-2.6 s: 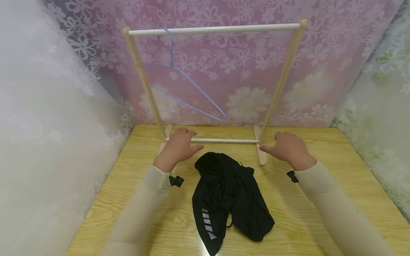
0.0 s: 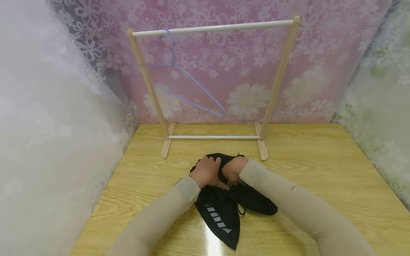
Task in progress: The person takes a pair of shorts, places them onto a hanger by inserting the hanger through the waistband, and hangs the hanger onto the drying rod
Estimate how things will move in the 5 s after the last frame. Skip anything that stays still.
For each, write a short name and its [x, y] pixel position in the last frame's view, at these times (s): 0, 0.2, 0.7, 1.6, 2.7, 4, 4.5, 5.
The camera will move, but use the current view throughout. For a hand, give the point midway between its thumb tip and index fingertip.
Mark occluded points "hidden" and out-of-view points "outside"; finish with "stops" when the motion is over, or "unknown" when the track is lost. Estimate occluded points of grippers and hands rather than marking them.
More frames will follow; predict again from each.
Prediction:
black shorts: [229, 195] [230, 194] [232, 190] [233, 191] [228, 186] [230, 191] [216, 159] [230, 193]
left hand: [227, 175] [228, 173] [228, 172] [229, 173] [210, 157] [215, 180] [182, 124] [181, 153]
right hand: [235, 186] [236, 185] [237, 178] unknown

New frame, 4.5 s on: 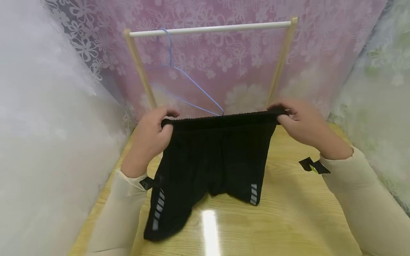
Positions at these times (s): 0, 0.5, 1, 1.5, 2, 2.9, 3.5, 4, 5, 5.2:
black shorts: [215, 160] [229, 194] [226, 188] stops
left hand: [180, 125] [180, 155] [197, 146] [198, 151] [197, 150] [197, 147] [199, 141] [200, 138] [211, 115] [216, 114]
right hand: [273, 115] [273, 142] [259, 142] [254, 144] stops

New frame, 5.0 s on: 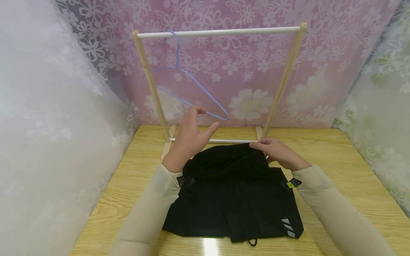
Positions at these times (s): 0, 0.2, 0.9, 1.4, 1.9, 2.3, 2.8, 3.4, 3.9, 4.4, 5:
blue wire hanger: [183, 80] [183, 80] [183, 80] [181, 80] [181, 80] [180, 79] [181, 77] [175, 65] [157, 71] [153, 89] [192, 140]
left hand: [217, 117] [221, 117] [228, 118] [225, 119] [223, 122] [222, 123] [219, 124] [199, 122] [166, 123] [147, 137] [146, 143]

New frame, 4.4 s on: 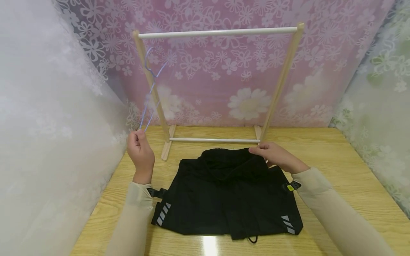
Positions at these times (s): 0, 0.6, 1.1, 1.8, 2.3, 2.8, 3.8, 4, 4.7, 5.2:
black shorts: [227, 191] [227, 190] [227, 189] [228, 188] [229, 187] [229, 186] [230, 181] stops
blue wire hanger: [153, 88] [192, 139] [192, 134] [196, 130] [206, 131] [211, 130] [221, 128] [224, 129] [232, 132] [235, 134]
left hand: [147, 135] [147, 141] [146, 141] [148, 138] [153, 138] [153, 140] [169, 142] [172, 142] [181, 144] [184, 144]
right hand: [257, 154] [260, 150] [259, 147] [256, 138] [252, 133] [253, 134] [251, 129] [250, 128] [245, 132] [244, 132]

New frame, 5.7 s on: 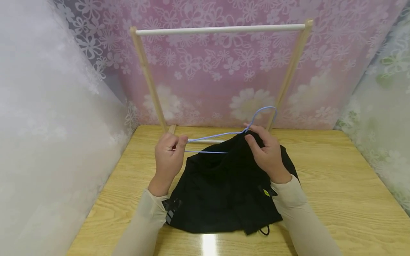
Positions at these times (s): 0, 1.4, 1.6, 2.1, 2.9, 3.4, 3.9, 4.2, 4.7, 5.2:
black shorts: [230, 185] [233, 186] [233, 186] [234, 185] [236, 179] [236, 174] [232, 174] stops
blue wire hanger: [241, 136] [250, 134] [249, 135] [255, 131] [260, 117] [260, 114] [255, 122] [249, 122] stops
left hand: [190, 144] [210, 165] [212, 169] [205, 163] [200, 150] [190, 141] [182, 132] [185, 125] [190, 128] [186, 130]
right hand: [249, 131] [259, 133] [259, 134] [269, 130] [271, 117] [271, 114] [264, 123] [259, 122] [255, 123] [259, 120]

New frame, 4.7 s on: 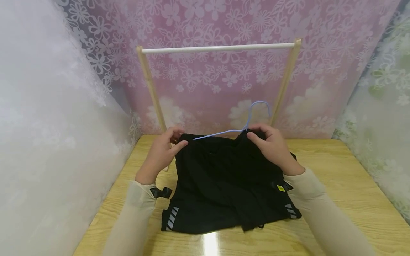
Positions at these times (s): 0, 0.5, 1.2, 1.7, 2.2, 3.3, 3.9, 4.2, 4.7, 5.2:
black shorts: [228, 181] [229, 180] [229, 174] [229, 174] [228, 175] [226, 177] [225, 177] [223, 175] [218, 175] [216, 172]
blue wire hanger: [243, 132] [245, 131] [249, 126] [243, 128] [239, 128] [228, 132] [225, 136] [223, 136] [224, 142] [224, 144]
left hand: [190, 136] [187, 139] [190, 129] [196, 131] [203, 131] [216, 134] [221, 135] [219, 134] [220, 135] [223, 136]
right hand: [251, 132] [256, 129] [259, 125] [253, 127] [248, 127] [236, 131] [231, 135] [234, 136] [239, 157] [234, 155]

